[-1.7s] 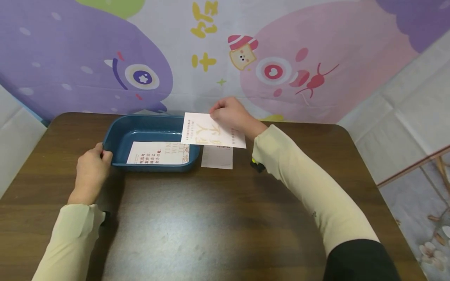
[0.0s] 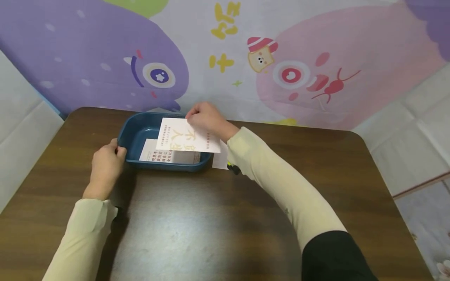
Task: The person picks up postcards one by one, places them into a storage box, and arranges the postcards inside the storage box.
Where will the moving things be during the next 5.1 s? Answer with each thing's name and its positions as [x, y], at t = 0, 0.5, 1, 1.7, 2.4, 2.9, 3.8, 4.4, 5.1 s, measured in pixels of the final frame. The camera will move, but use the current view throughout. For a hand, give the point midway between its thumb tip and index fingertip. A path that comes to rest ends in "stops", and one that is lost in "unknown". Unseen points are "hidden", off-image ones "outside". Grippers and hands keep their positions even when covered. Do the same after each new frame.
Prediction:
white postcard with large gold characters: [188, 135] [181, 138] [176, 140] [171, 145] [168, 149] [170, 151] stops
white postcard with bold red text: [221, 158] [221, 158] [221, 158] [221, 158] [221, 158] [221, 158] [221, 158] [221, 158] [233, 150]
right hand: [188, 120] [180, 122] [176, 124] [173, 129] [170, 135] [172, 138] [182, 131] [233, 130] [237, 152]

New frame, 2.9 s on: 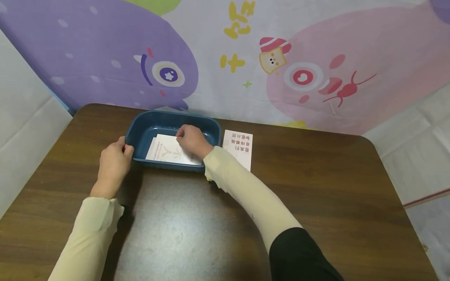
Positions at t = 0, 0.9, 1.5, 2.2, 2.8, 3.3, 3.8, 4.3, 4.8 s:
white postcard with bold red text: [238, 149] [238, 149] [238, 149] [243, 153] [250, 153] [273, 148] [281, 141] [268, 137] [256, 135]
right hand: [179, 137] [189, 131] [241, 131] [244, 154] [259, 147] [274, 135] [273, 126] [259, 122] [247, 119]

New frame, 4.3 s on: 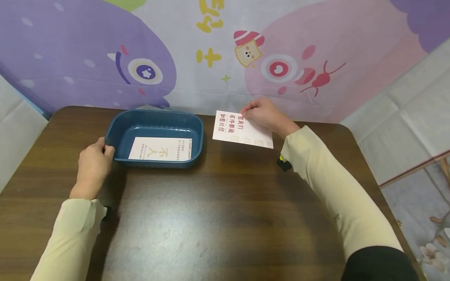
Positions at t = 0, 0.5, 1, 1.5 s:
white postcard with bold red text: [243, 130] [231, 128] [218, 126] [210, 126]
right hand: [239, 115] [227, 114] [217, 113] [210, 112]

